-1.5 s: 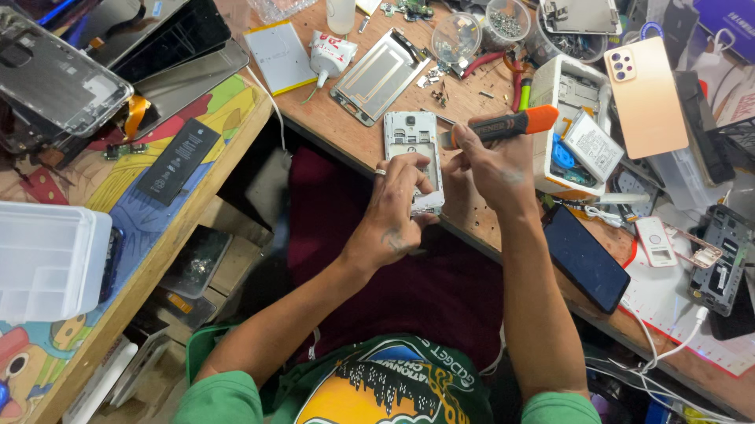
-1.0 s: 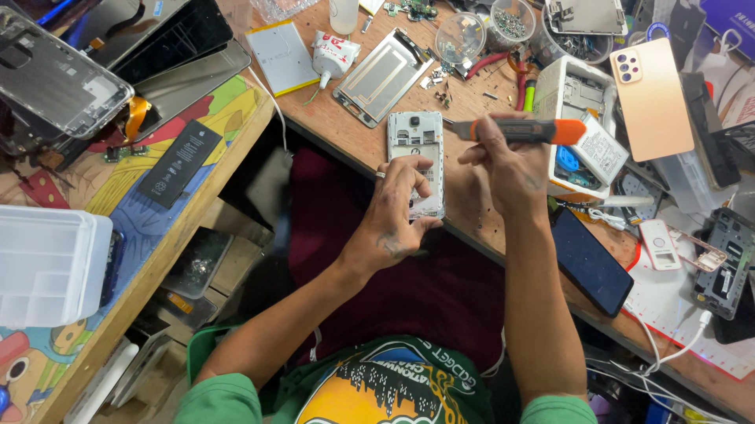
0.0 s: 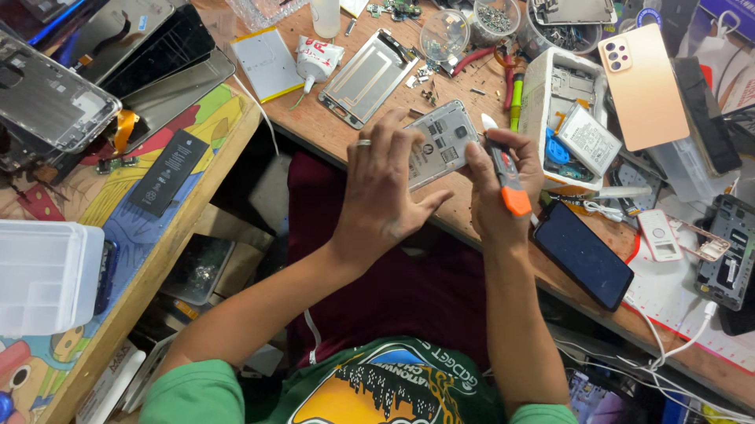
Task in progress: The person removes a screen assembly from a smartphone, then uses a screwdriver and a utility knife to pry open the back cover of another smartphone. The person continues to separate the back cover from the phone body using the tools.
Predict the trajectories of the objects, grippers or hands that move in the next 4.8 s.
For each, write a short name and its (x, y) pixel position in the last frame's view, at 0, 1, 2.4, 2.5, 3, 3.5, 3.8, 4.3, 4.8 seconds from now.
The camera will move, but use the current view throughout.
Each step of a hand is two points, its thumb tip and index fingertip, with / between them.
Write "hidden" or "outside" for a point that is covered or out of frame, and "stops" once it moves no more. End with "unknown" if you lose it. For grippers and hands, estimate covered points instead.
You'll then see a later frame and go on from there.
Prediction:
white smartphone with exposed back: (432, 147) (429, 167) (436, 172) (437, 172) (435, 171) (433, 173) (434, 176) stops
orange and black utility knife: (505, 172) (535, 202) (541, 183) (547, 186) (548, 183) (558, 192) (537, 188) (514, 190) (549, 155)
left hand: (448, 195)/(419, 138) (438, 197)/(435, 130) (444, 206)/(447, 135) (440, 207)/(446, 137) (444, 209)/(443, 137) (444, 202)/(443, 141) (442, 207)/(442, 143) (447, 208)/(446, 144) (438, 210)/(447, 146)
right hand: (475, 148)/(493, 133) (498, 185)/(497, 167) (532, 178)/(504, 168) (528, 181)/(504, 171) (527, 177)/(504, 165) (520, 176)/(512, 160) (487, 170)/(496, 152) (476, 168)/(488, 153) (499, 157)/(494, 148)

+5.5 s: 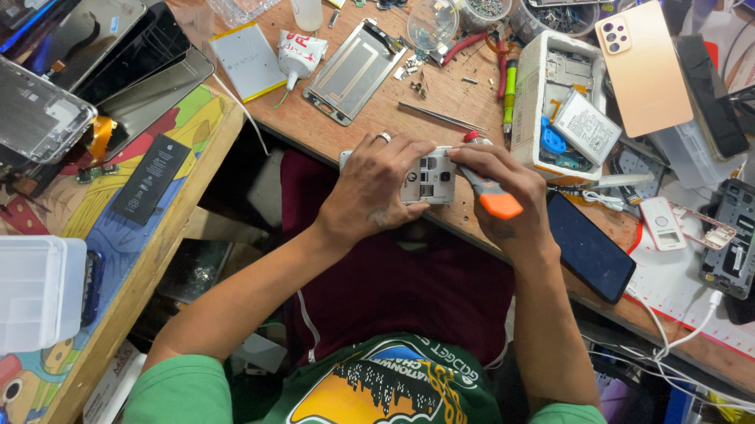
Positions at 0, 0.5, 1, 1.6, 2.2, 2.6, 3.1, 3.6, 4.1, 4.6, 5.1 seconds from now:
white smartphone with exposed back: (418, 177) (415, 175) (418, 177) (415, 174) (427, 150) (443, 130) (441, 135) (429, 159) (429, 157) (438, 153) (428, 153)
orange and black utility knife: (486, 188) (479, 177) (492, 94) (475, 175) (555, 159) (491, 139) (487, 140) (473, 142) (474, 139) (494, 134) (575, 144)
left hand: (425, 210)/(430, 145) (423, 208)/(426, 144) (425, 210)/(430, 144) (424, 205)/(421, 126) (449, 179)/(425, 123) (472, 139)/(438, 101) (457, 126)/(433, 103) (435, 122)/(423, 95) (444, 133)/(428, 86) (450, 138)/(425, 78) (419, 148)/(418, 105)
right hand: (474, 177)/(457, 152) (475, 176)/(451, 147) (460, 130)/(460, 126) (455, 164)/(446, 147) (503, 152)/(506, 140) (472, 159)/(459, 154) (450, 159)/(447, 150) (447, 159)/(448, 162) (447, 155)/(446, 142) (466, 150)/(457, 133) (534, 146)/(507, 141)

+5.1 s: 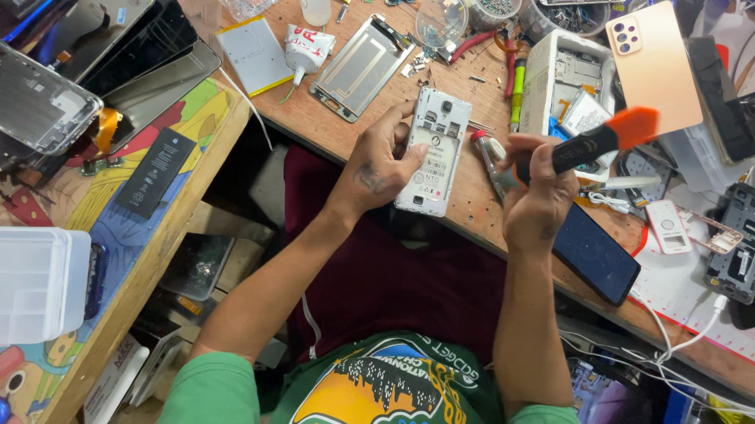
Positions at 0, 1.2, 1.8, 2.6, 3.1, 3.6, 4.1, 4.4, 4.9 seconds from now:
white smartphone with exposed back: (433, 152) (433, 159) (431, 166) (427, 143) (417, 125) (407, 150) (416, 167) stops
orange and black utility knife: (584, 147) (515, 146) (515, 106) (540, 144) (457, 216) (454, 215) (468, 221) (529, 180) (481, 177)
left hand: (424, 147)/(423, 104) (427, 154)/(431, 102) (427, 158)/(439, 111) (416, 139)/(414, 108) (414, 139)/(359, 76) (395, 155)/(361, 128) (420, 200)/(419, 151) (413, 202)/(414, 150) (414, 205)/(412, 149)
right hand: (541, 148)/(514, 142) (457, 152)/(466, 135) (461, 144)/(471, 136) (485, 147)/(491, 145) (436, 193)/(447, 178) (438, 203)/(446, 182) (459, 205)/(454, 182) (474, 197)/(479, 169) (449, 194)/(458, 181)

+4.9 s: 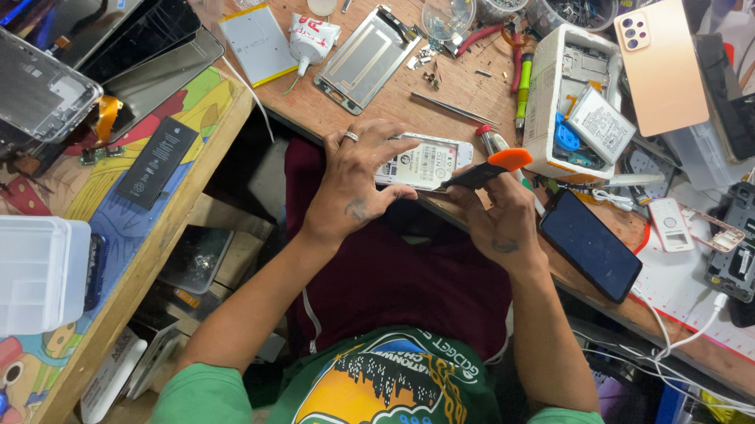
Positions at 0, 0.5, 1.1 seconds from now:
orange and black utility knife: (485, 172) (465, 181) (468, 214)
right hand: (453, 189)/(462, 176) (445, 189)/(453, 179) (449, 204)/(447, 191)

